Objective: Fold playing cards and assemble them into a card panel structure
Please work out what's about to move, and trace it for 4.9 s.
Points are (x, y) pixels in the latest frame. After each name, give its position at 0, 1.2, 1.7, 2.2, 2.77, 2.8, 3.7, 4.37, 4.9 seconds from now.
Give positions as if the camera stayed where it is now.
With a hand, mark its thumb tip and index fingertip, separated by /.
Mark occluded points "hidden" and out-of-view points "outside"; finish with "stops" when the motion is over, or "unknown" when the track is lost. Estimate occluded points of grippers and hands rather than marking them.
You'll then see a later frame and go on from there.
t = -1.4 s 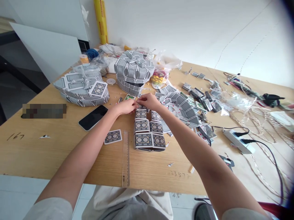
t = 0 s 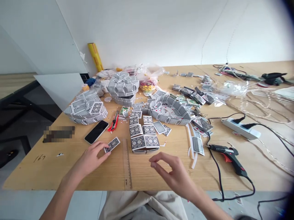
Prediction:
playing card, two of clubs: (113, 145) (146, 187) (148, 176) (151, 166) (146, 111) stops
left hand: (109, 152)/(109, 150) (140, 173)/(139, 181) (145, 170)/(141, 177) (144, 174)/(149, 170) (143, 115)/(143, 110) (143, 114)/(144, 109) (146, 114)/(146, 111) stops
right hand: (152, 162)/(150, 164) (148, 172)/(147, 177) (152, 167)/(147, 173) (156, 161)/(154, 157) (159, 111)/(154, 110) (158, 111)/(154, 110) (155, 113)/(151, 112) (154, 114)/(148, 112) (154, 114)/(148, 114)

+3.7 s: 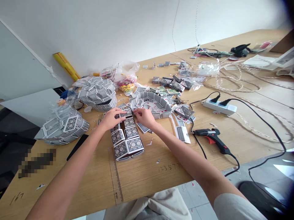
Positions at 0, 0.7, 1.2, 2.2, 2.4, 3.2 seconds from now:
left hand: (126, 117)/(126, 113) (127, 118)/(127, 114) (127, 118)/(128, 115) (122, 142)/(119, 125) (122, 145)/(118, 127) (122, 146)/(119, 128)
right hand: (136, 113)/(132, 113) (135, 114)/(129, 114) (135, 115)/(130, 115) (124, 138)/(123, 123) (126, 143)/(123, 126) (128, 144)/(124, 130)

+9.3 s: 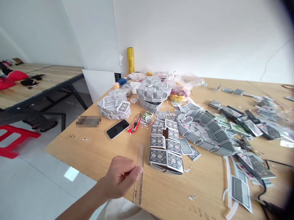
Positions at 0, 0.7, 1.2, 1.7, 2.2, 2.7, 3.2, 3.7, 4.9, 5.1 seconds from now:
left hand: (139, 166)/(130, 183) (145, 134)/(137, 142) (145, 137)/(138, 144) (146, 138)/(140, 144) (147, 141)/(145, 145) (146, 138)/(141, 145) (125, 114)/(126, 110) (124, 112)/(126, 111) (160, 152)/(165, 145) (160, 152)/(165, 145)

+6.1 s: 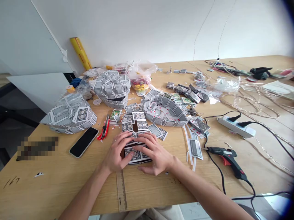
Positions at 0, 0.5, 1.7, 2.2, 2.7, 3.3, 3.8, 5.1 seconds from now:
black patterned playing card: (82, 114) (82, 114) (82, 114) (81, 115) (75, 115) (77, 118) (127, 162) (131, 159)
left hand: (132, 151)/(135, 139) (132, 152)/(136, 139) (121, 143)/(125, 137) (84, 122)/(85, 118) (69, 118)/(74, 116) (75, 123)/(79, 120) (128, 171)/(135, 168) (135, 171)/(137, 163)
right hand: (140, 167)/(133, 149) (139, 164)/(134, 146) (144, 158)/(140, 143) (150, 143)/(147, 137) (151, 141)/(148, 136) (151, 139)/(149, 136) (147, 153)/(141, 152) (138, 167)/(136, 154)

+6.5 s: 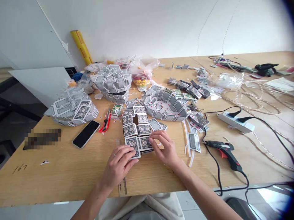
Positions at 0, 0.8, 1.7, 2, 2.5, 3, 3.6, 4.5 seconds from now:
black patterned playing card: (133, 147) (138, 178) (132, 173) stops
left hand: (135, 158)/(137, 154) (123, 195)/(127, 184) (123, 194)/(125, 178) (124, 193)/(126, 178) (125, 194)/(126, 179) stops
right hand: (151, 140)/(149, 141) (133, 179)/(136, 170) (131, 171)/(128, 168) (131, 171)/(127, 168) (131, 172)/(128, 169) (130, 172)/(128, 169) (130, 172)/(128, 168) (130, 170)/(132, 162)

